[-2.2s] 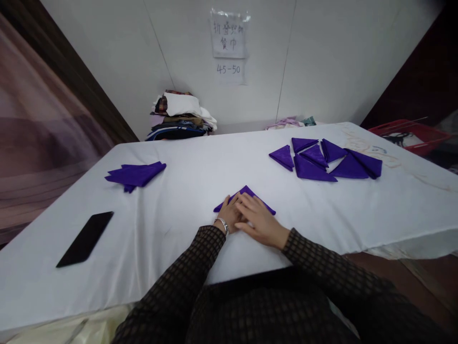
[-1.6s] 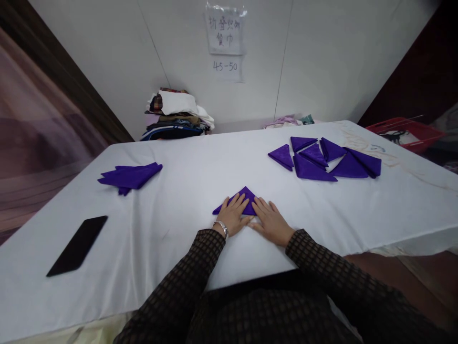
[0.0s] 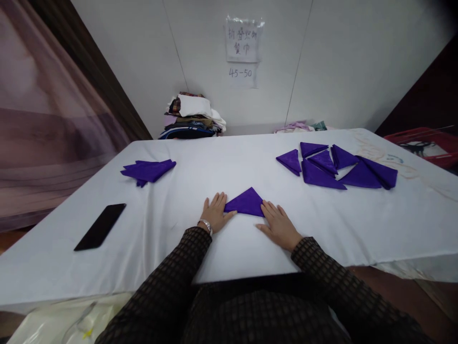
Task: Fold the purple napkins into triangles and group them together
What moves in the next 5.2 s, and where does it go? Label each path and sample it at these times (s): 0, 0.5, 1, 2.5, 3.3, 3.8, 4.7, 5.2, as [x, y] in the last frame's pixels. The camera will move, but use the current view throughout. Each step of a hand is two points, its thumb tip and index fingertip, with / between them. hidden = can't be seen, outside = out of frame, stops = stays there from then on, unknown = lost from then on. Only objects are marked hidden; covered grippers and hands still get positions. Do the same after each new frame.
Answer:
left hand: [235, 211]/[228, 196] [224, 210]/[226, 206] [221, 209]/[224, 207] [217, 207]/[222, 204] [225, 202]/[223, 192] [262, 217]/[258, 198] [260, 216]/[259, 196] [263, 217]/[259, 194]
right hand: [257, 225]/[260, 206] [258, 225]/[260, 206] [258, 225]/[259, 206] [258, 226]/[259, 206] [258, 226]/[259, 206] [258, 226]/[259, 206] [249, 212]/[249, 194] [247, 203]/[246, 189]

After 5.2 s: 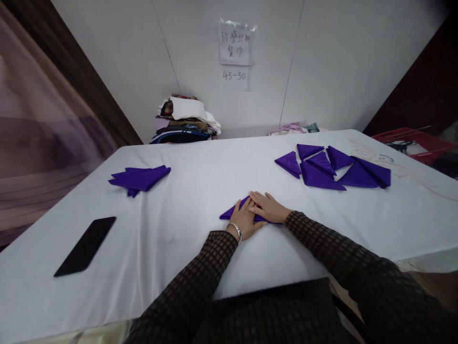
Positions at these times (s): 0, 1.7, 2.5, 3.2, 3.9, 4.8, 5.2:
right hand: [250, 209]/[248, 195] [239, 228]/[242, 201] [245, 224]/[248, 203] stops

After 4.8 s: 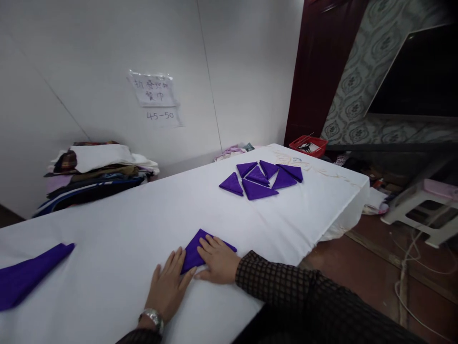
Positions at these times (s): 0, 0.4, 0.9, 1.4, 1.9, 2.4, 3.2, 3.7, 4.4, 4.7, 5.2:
purple napkin: [197, 250] [197, 247] [193, 249] [204, 246] [231, 234] [299, 182] [296, 189] stops
left hand: [190, 270]/[185, 252] [189, 248]/[185, 246] [192, 249]/[183, 257] [198, 256]/[186, 255] [220, 230]/[215, 231] [218, 229]/[216, 233] [214, 231]/[214, 233] stops
right hand: [194, 280]/[197, 248] [193, 280]/[197, 247] [200, 256]/[203, 233] [208, 257]/[207, 220] [233, 241]/[224, 225] [302, 186]/[308, 183] [303, 192]/[297, 193] [312, 197]/[311, 196] [295, 200]/[296, 191] [293, 200]/[294, 191] [301, 186]/[302, 186]

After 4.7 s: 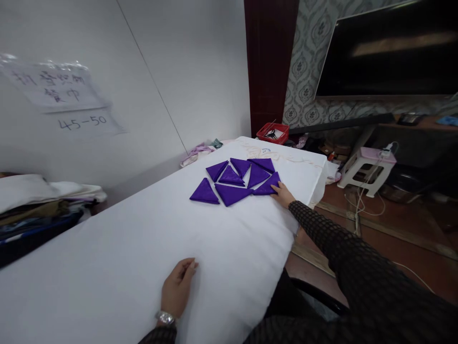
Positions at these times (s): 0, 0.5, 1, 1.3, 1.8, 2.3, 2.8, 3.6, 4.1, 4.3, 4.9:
purple napkin: [269, 186] [270, 185] [271, 184] [272, 184] [212, 202] [183, 224] [186, 236] [175, 187] [189, 185] stops
left hand: [195, 263]/[194, 262] [195, 263]/[195, 262] [195, 263]/[194, 262] [211, 242]/[210, 243] [213, 204]/[218, 202] [179, 219]/[185, 216] [187, 226]/[192, 225] [172, 220]/[168, 217] [174, 220]/[172, 218] stops
right hand: [271, 195]/[270, 186] [276, 180]/[276, 179] unknown

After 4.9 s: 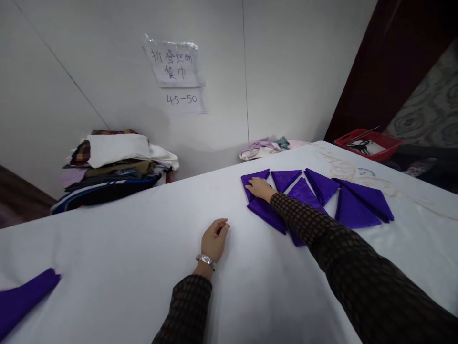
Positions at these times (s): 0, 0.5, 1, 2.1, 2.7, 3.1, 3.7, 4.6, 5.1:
purple napkin: [21, 300] [21, 300] [21, 300] [21, 300] outside [78, 325] outside outside [197, 321]
left hand: [228, 225]/[227, 221] [228, 223]/[227, 220] [203, 335]/[207, 309] outside outside outside/[59, 328] [153, 343]/[154, 319] unknown
right hand: [246, 186]/[248, 185] [240, 269]/[237, 258] outside outside outside outside/[195, 338] outside [243, 304]/[241, 321] [250, 279]/[252, 255]

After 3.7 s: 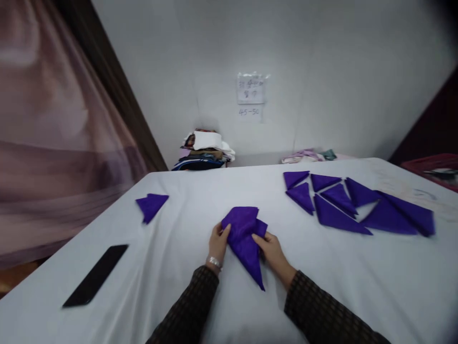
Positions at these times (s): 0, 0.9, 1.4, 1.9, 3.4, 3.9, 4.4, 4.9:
purple napkin: [245, 237] [230, 219] [244, 231] [247, 239] [247, 230] [247, 276] [237, 265] [240, 265]
right hand: [253, 236]/[251, 235] [279, 216]/[275, 228] [281, 222]/[285, 211] [239, 262]/[238, 238] [314, 239]/[310, 239] [344, 237]/[341, 238] [294, 242]/[288, 237] [277, 271]/[266, 267]

